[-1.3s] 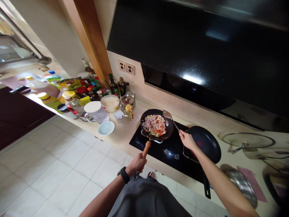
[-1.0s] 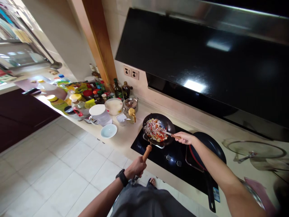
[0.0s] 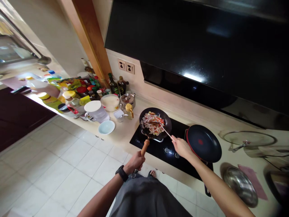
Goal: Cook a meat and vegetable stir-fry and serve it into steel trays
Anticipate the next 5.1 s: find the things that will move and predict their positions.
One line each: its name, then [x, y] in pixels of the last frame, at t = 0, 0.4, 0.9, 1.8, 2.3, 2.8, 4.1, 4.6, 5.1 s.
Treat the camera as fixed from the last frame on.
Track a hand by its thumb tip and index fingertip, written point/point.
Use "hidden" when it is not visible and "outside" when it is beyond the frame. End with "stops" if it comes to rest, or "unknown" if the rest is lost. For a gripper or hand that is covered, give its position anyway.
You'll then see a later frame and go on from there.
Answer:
metal spatula with wooden handle: [166, 131] [169, 123] [165, 134] [174, 125] [164, 131] [164, 139] [167, 137] [169, 129] [163, 119]
right hand: [173, 141]/[171, 137] [174, 126]/[174, 129] [173, 139]/[170, 141] [180, 133]/[177, 134] [168, 134]/[169, 139] [174, 151]/[170, 144] [178, 149]/[174, 143] [177, 138]/[174, 135] [171, 118]/[172, 121]

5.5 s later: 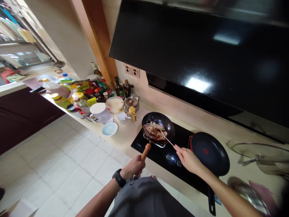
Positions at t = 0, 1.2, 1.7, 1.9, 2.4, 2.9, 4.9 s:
metal spatula with wooden handle: [168, 140] [165, 121] [169, 142] [173, 148] [176, 129] [165, 133] [167, 142]
left hand: [145, 167]/[146, 163] [139, 166]/[139, 161] [144, 168]/[145, 165] [146, 169]/[146, 165] [145, 168]/[146, 164] [145, 167]/[146, 163] [148, 168]/[146, 165]
right hand: [178, 150]/[173, 146] [172, 121]/[171, 122] [182, 153]/[177, 147] [186, 162]/[181, 154] [184, 142]/[181, 139] [171, 136]/[172, 140] [179, 154]/[173, 149]

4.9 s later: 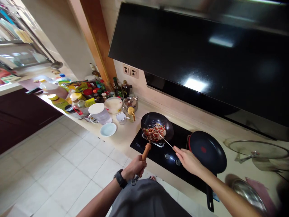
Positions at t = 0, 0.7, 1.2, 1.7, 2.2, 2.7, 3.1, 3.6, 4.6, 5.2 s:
metal spatula with wooden handle: [166, 141] [176, 131] [163, 133] [176, 140] [175, 130] [165, 132] [174, 141] [173, 136] [174, 144] [166, 130]
right hand: [177, 152]/[172, 147] [183, 144]/[180, 139] [169, 135]/[169, 138] [193, 153]/[187, 148] [185, 140]/[181, 136] [169, 135]/[169, 137] [187, 158]/[181, 150] [182, 148]/[178, 143] [188, 158]/[181, 151] [172, 140]/[170, 134]

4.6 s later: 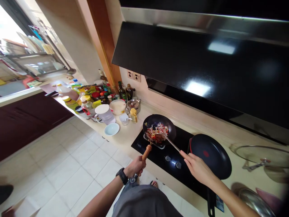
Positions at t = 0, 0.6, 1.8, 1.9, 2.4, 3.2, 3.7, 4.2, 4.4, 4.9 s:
metal spatula with wooden handle: [173, 145] [166, 130] [172, 131] [169, 133] [165, 142] [167, 135] [166, 140] [175, 130] [170, 123] [164, 133]
right hand: [186, 159]/[179, 151] [171, 141]/[169, 135] [178, 137]/[176, 138] [174, 135]/[173, 138] [173, 155]/[170, 149] [176, 146]/[172, 138] [174, 155]/[170, 147] [183, 140]/[181, 136] [176, 127]/[175, 126] [172, 138]/[168, 135]

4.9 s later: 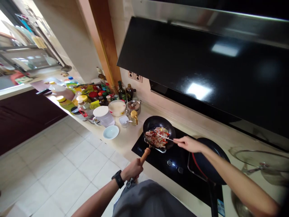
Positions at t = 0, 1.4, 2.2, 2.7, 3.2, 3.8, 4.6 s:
metal spatula with wooden handle: [167, 139] [166, 138] [166, 147] [174, 140] [168, 146] [180, 145] [169, 143]
left hand: [142, 171]/[143, 168] [144, 173]/[146, 168] [146, 174]/[147, 170] [143, 173]/[146, 169] [144, 172]/[145, 169] [148, 172]/[148, 167] [151, 172]/[149, 168]
right hand: [177, 144]/[172, 141] [174, 141]/[171, 143] [178, 163]/[173, 154] [180, 148]/[177, 147] [175, 153]/[172, 153] [196, 155]/[187, 149] [183, 163]/[176, 151]

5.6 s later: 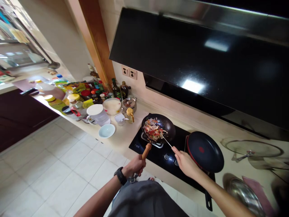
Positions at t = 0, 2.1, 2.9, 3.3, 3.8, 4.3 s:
metal spatula with wooden handle: [167, 142] [175, 149] [169, 131] [167, 143] [170, 144] [170, 144]
left hand: [145, 167]/[144, 164] [144, 169]/[145, 165] [141, 167]/[143, 163] [144, 167]/[144, 165] [146, 167]/[143, 165] [153, 164]/[147, 160]
right hand: [176, 154]/[171, 147] [189, 165]/[182, 156] [174, 134]/[173, 135] [175, 153]/[171, 148] [185, 160]/[178, 152] [176, 164]/[175, 155]

